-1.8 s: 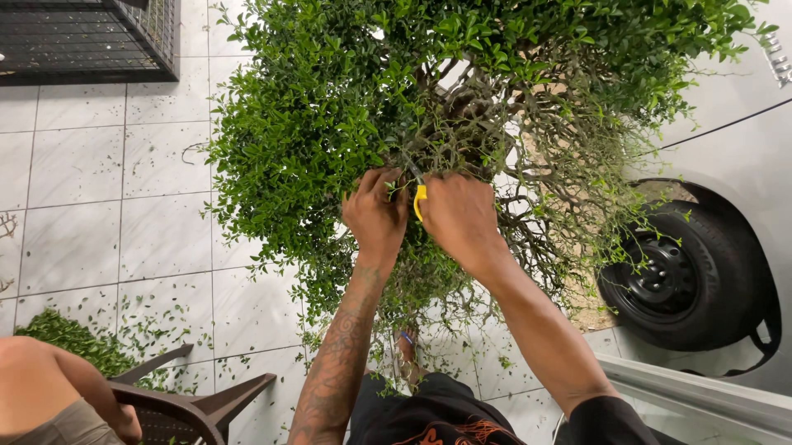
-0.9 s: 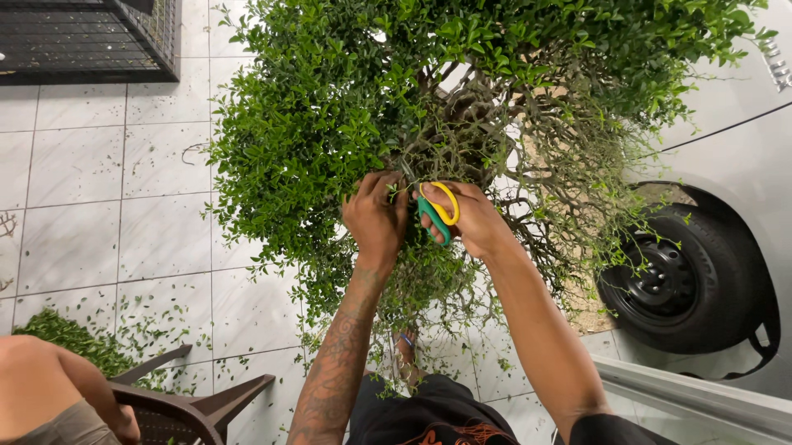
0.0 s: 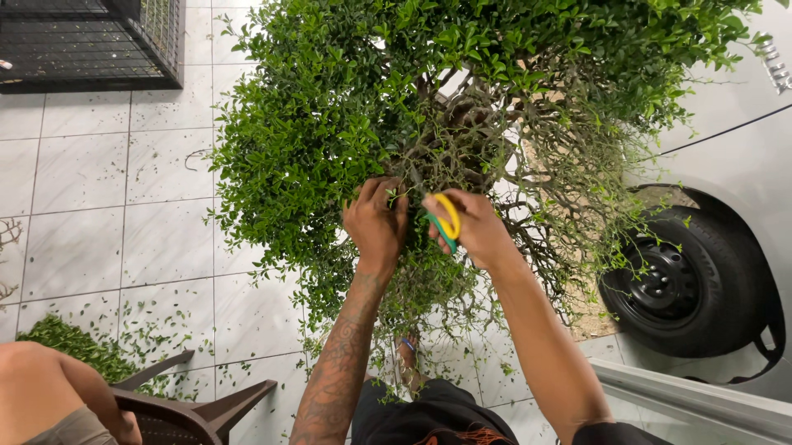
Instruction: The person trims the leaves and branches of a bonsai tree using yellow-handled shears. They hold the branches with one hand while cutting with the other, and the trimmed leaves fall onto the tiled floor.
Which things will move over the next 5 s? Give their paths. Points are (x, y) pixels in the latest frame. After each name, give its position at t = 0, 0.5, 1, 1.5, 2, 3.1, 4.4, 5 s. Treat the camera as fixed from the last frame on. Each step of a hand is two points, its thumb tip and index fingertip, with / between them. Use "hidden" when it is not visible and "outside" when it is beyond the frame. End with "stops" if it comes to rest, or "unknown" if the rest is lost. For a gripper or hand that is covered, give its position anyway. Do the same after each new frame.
right hand: (427, 200)/(425, 211) (420, 220)/(427, 204) (424, 221)/(426, 202) (425, 221)/(425, 201) (437, 190)/(427, 212) (430, 189)/(424, 204) (448, 193)/(434, 212) (436, 195)/(429, 216)

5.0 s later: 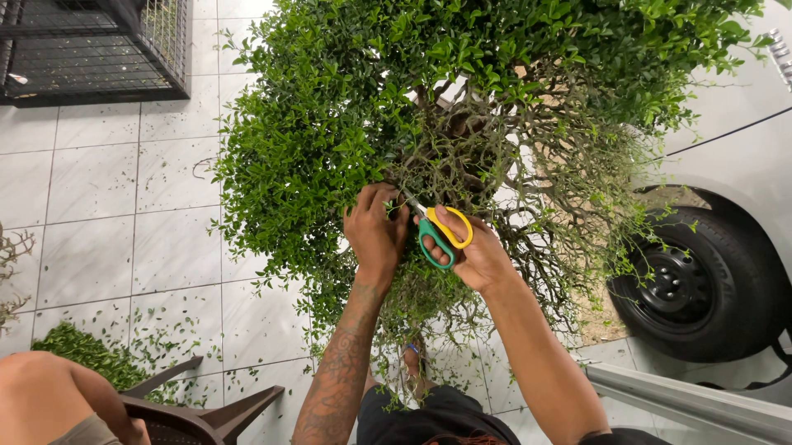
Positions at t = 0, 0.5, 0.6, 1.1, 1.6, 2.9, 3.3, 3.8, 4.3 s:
yellow and green handled shears: (429, 221) (431, 224) (431, 226) (428, 222) (426, 222) (460, 346) (471, 381) (472, 325) (440, 262)
left hand: (399, 205)/(397, 201) (396, 202)/(396, 199) (397, 202)/(396, 198) (391, 197)/(392, 195) (392, 197)/(391, 198) (346, 328)/(345, 312) (415, 247)/(413, 223) (415, 215)/(408, 207) (408, 202)/(401, 192)
right hand: (433, 206)/(427, 226) (435, 208)/(426, 232) (431, 213)/(423, 237) (423, 208)/(425, 233) (422, 211)/(422, 229) (459, 359)/(455, 326) (462, 399)/(463, 364) (475, 343)/(476, 310) (440, 278)/(445, 257)

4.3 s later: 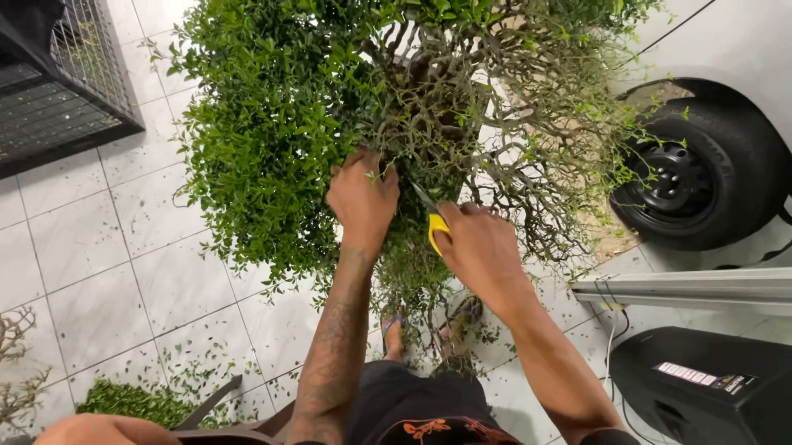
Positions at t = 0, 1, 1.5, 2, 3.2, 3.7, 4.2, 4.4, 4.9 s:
yellow and green handled shears: (437, 220) (452, 225) (459, 216) (445, 208) (453, 200) (445, 205) (448, 209) (443, 207) (442, 208)
left hand: (389, 170)/(378, 161) (407, 203)/(409, 183) (413, 215)/(425, 185) stops
right hand: (441, 237)/(441, 214) (454, 238)/(452, 215) (462, 233)/(466, 207) (448, 224)/(448, 198) (458, 211)/(450, 190) (446, 222)/(445, 201) (451, 224)/(450, 202) (446, 222)/(443, 198) (446, 222)/(438, 200)

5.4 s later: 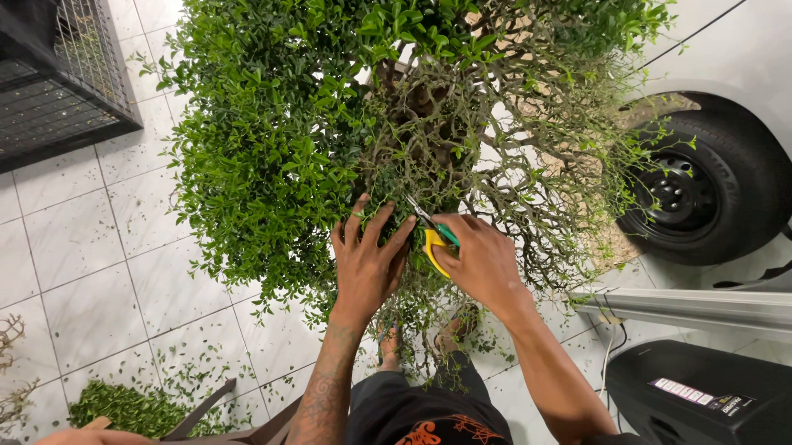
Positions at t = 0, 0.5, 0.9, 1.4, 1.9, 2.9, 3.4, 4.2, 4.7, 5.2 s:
yellow and green handled shears: (434, 231) (443, 235) (441, 227) (440, 226) (440, 222) (436, 218) (440, 216) stops
right hand: (437, 246)/(432, 221) (447, 254)/(446, 227) (448, 243)/(444, 220) (445, 242)/(443, 219) (449, 240)/(449, 225) (435, 234)/(440, 215) (441, 230)/(440, 209) (459, 238)/(450, 222) (455, 232)/(447, 214) (456, 230)/(442, 211)

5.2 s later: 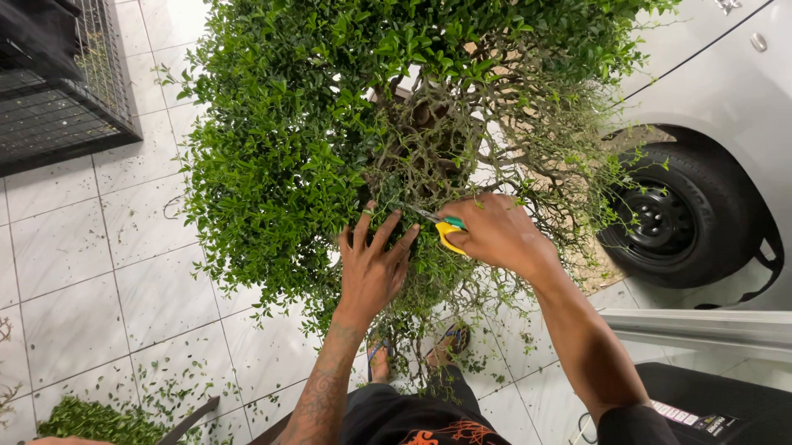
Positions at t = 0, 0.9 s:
yellow and green handled shears: (443, 224) (460, 251)
left hand: (405, 252)/(418, 231) (421, 231)/(419, 224)
right hand: (454, 234)/(441, 217) (462, 267)/(461, 243)

